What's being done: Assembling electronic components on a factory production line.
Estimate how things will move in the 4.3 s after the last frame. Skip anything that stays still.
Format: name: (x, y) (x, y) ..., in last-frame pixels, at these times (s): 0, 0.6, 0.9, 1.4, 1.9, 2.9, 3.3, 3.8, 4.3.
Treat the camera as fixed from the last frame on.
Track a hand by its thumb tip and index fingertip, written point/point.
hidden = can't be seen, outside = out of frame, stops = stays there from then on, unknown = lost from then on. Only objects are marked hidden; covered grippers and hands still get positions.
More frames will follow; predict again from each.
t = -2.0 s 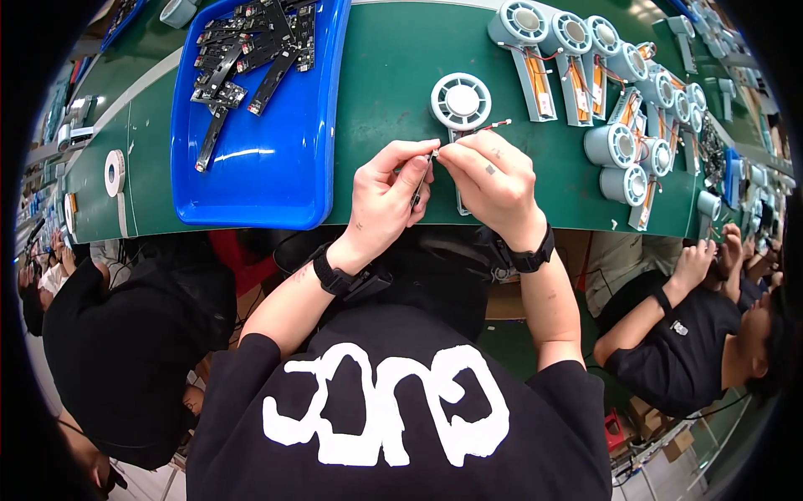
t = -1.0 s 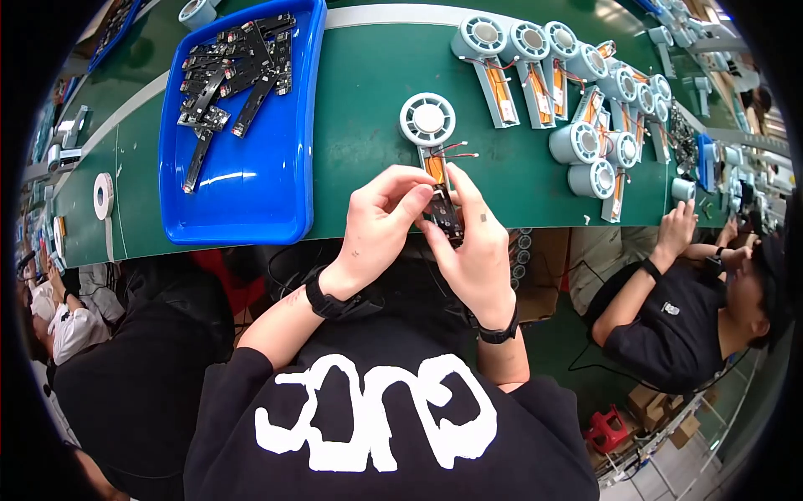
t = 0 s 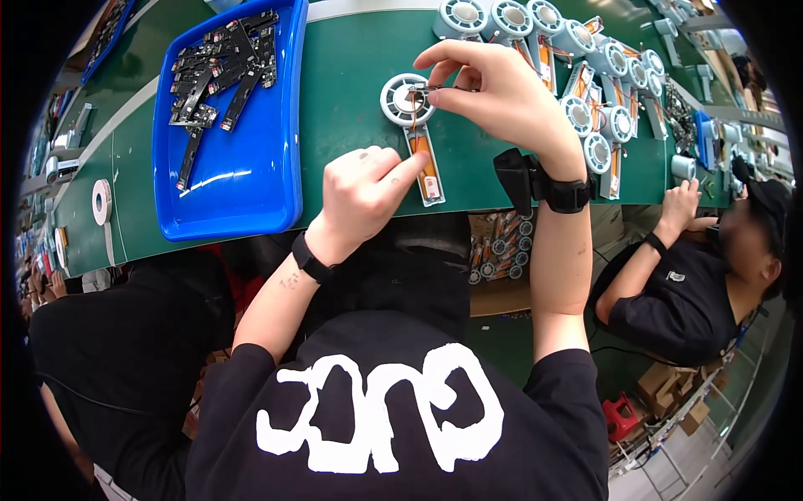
narrow black circuit board: (442, 90) (429, 94) (431, 91) (463, 160) (457, 172) (449, 161) (448, 162) (450, 160) (443, 158)
left hand: (408, 171)/(420, 156) (401, 162)/(411, 145) (396, 139)/(403, 124) (430, 142)/(431, 132) (430, 148)/(433, 139) (432, 150)/(435, 145) (433, 150)/(435, 146) (430, 155)/(433, 145) (421, 152)/(425, 137)
right hand: (435, 93)/(423, 67) (423, 88)/(411, 66) (429, 87)/(419, 66) (460, 151)/(445, 123) (458, 162)/(448, 135) (449, 168)/(445, 136) (445, 171)/(439, 139) (447, 167)/(443, 136) (446, 162)/(436, 133)

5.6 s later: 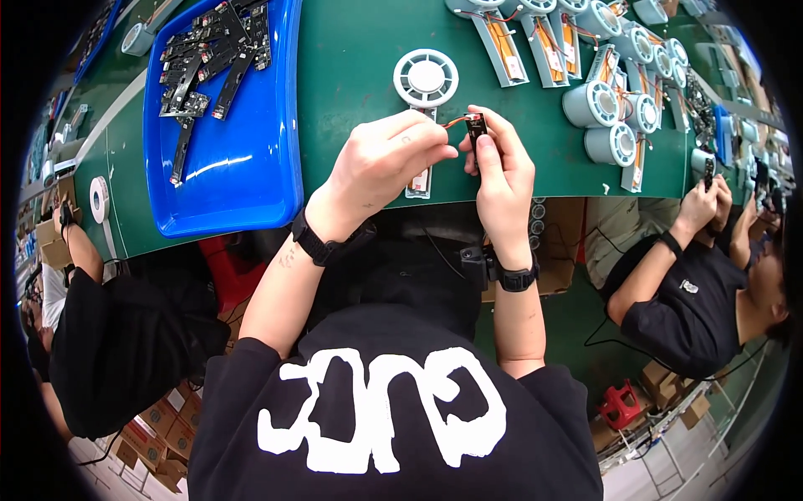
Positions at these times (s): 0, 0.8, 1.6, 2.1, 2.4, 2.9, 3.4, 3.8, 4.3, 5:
narrow black circuit board: (478, 140) (482, 147) (480, 148) (478, 143) (474, 145) (473, 144) (466, 147) (462, 141) (467, 147) (457, 135)
left hand: (445, 160)/(442, 143) (448, 148)/(452, 131) (449, 138)/(458, 128) (447, 134)/(451, 128) (447, 133)/(449, 126) (448, 134)/(448, 126) (447, 134)/(442, 128) (442, 132)/(438, 120) (430, 128)/(425, 111) (418, 122)/(420, 113)
right hand: (477, 137)/(466, 110) (481, 151)/(474, 124) (477, 153)/(473, 122) (476, 149)/(472, 120) (469, 154)/(469, 122) (463, 152)/(463, 121) (462, 154)/(456, 122) (458, 147)/(444, 116) (466, 129)/(452, 110) (456, 144)/(447, 120)

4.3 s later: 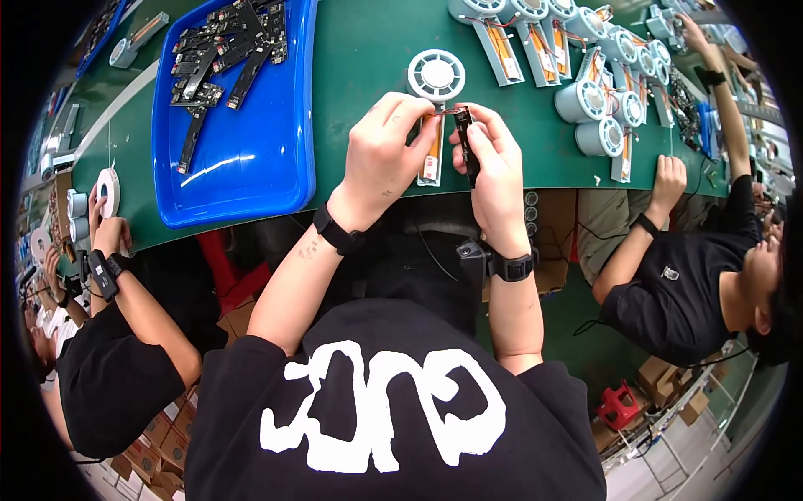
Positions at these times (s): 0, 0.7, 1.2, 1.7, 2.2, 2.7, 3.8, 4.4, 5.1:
light blue handheld fan housing: (434, 105) (434, 105) (436, 105) (436, 106) (437, 104) (439, 99) outside outside outside
narrow black circuit board: (468, 144) (460, 133) (460, 131) (451, 131) (452, 131) (442, 113) hidden outside outside
light blue handheld fan housing: hidden hidden hidden hidden hidden outside outside outside (426, 107)
left hand: (435, 123)/(432, 107) (425, 118)/(427, 109) (428, 120)/(438, 112) (426, 141)/(424, 128) (412, 158)/(424, 130) (422, 151)/(437, 112) (395, 199)/(413, 180) (391, 197)/(407, 181) (248, 104)/(240, 96)
right hand: (469, 125)/(456, 107) (460, 138)/(452, 117) (460, 138)/(454, 116) (443, 135)/(455, 119) (440, 128)/(457, 115) (431, 155)/(452, 119) outside outside (487, 77)/(432, 57)

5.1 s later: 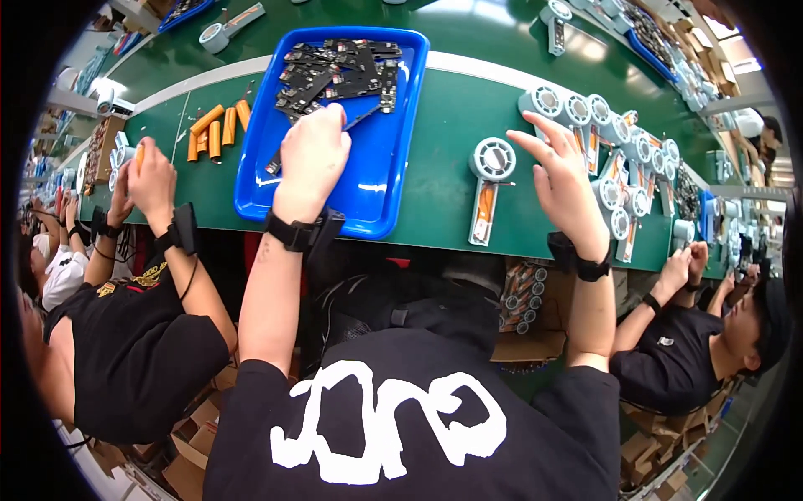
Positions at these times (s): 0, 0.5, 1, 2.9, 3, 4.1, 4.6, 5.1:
narrow black circuit board: (359, 120) (399, 194) (426, 247) (451, 232) (448, 233) (448, 230) (452, 233) (466, 204)
left hand: (345, 133)/(339, 123) (354, 173)/(358, 150) (437, 228)/(451, 177) (458, 184)/(459, 173) (460, 195)/(459, 176) (455, 194)/(462, 187) (459, 197)/(467, 191) (462, 200)/(468, 196)
right hand: (542, 169)/(509, 146) (495, 220)/(491, 199) (473, 205)/(475, 191) (466, 205)/(472, 196) (467, 205)/(474, 196) (478, 199)/(483, 196) stops

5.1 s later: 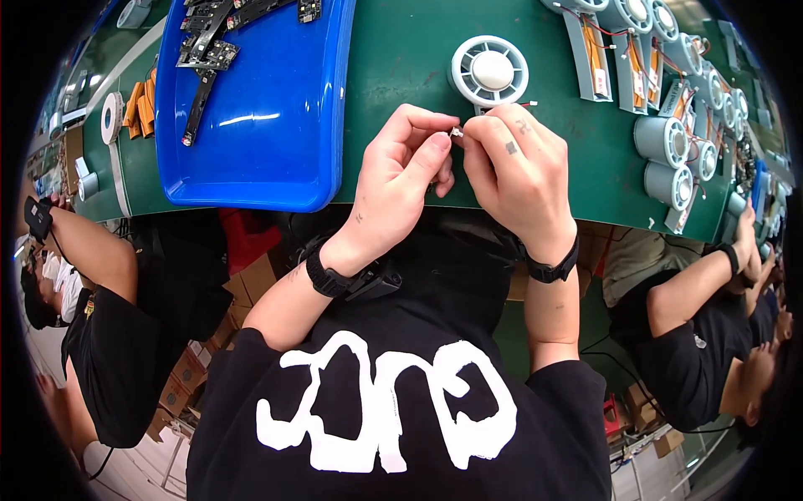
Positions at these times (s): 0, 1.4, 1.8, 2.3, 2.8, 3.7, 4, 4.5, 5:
narrow black circuit board: (449, 140) (490, 184) (553, 105) (525, 204) (546, 190) (541, 174) (538, 176) stops
left hand: (442, 133)/(455, 125) (468, 144)/(465, 123) (503, 143)/(529, 116) (511, 125)/(505, 117) (522, 131)/(520, 126) (510, 143)/(518, 133) stops
right hand: (471, 133)/(474, 130) (481, 193)/(508, 148) (564, 125)/(563, 71) (513, 219)/(528, 178) (533, 194)/(540, 162) (544, 188)/(547, 133) (537, 191)/(541, 136) (534, 190)/(541, 136) (528, 183)/(541, 132)

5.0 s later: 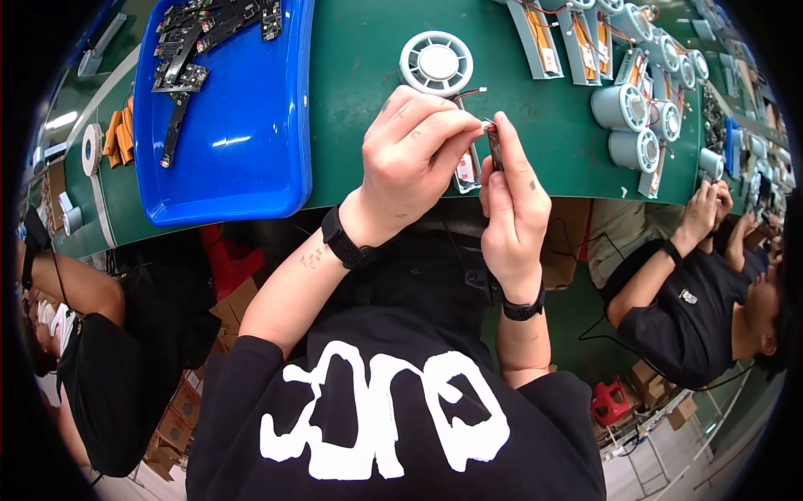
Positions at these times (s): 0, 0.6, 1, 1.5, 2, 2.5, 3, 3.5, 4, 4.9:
narrow black circuit board: (496, 155) (494, 159) (500, 156) (491, 161) (513, 141) (502, 73) (500, 138) (501, 137) (496, 147) (492, 143)
left hand: (469, 125)/(470, 118) (473, 129)/(475, 122) (468, 135)/(471, 113) (472, 153)/(474, 130) (448, 152)/(447, 121) (465, 109)/(474, 96) (462, 127)/(469, 116) (470, 128)/(471, 118) (470, 131)/(468, 122) (463, 130)/(460, 121)
right hand: (490, 167)/(495, 115) (490, 172)/(486, 122) (498, 168)/(487, 121) (496, 175)/(472, 131) (502, 152)/(494, 96) (512, 87)/(493, 37) (497, 152)/(498, 108) (498, 153)/(499, 111) (492, 157)/(488, 117) (488, 157)/(480, 116)

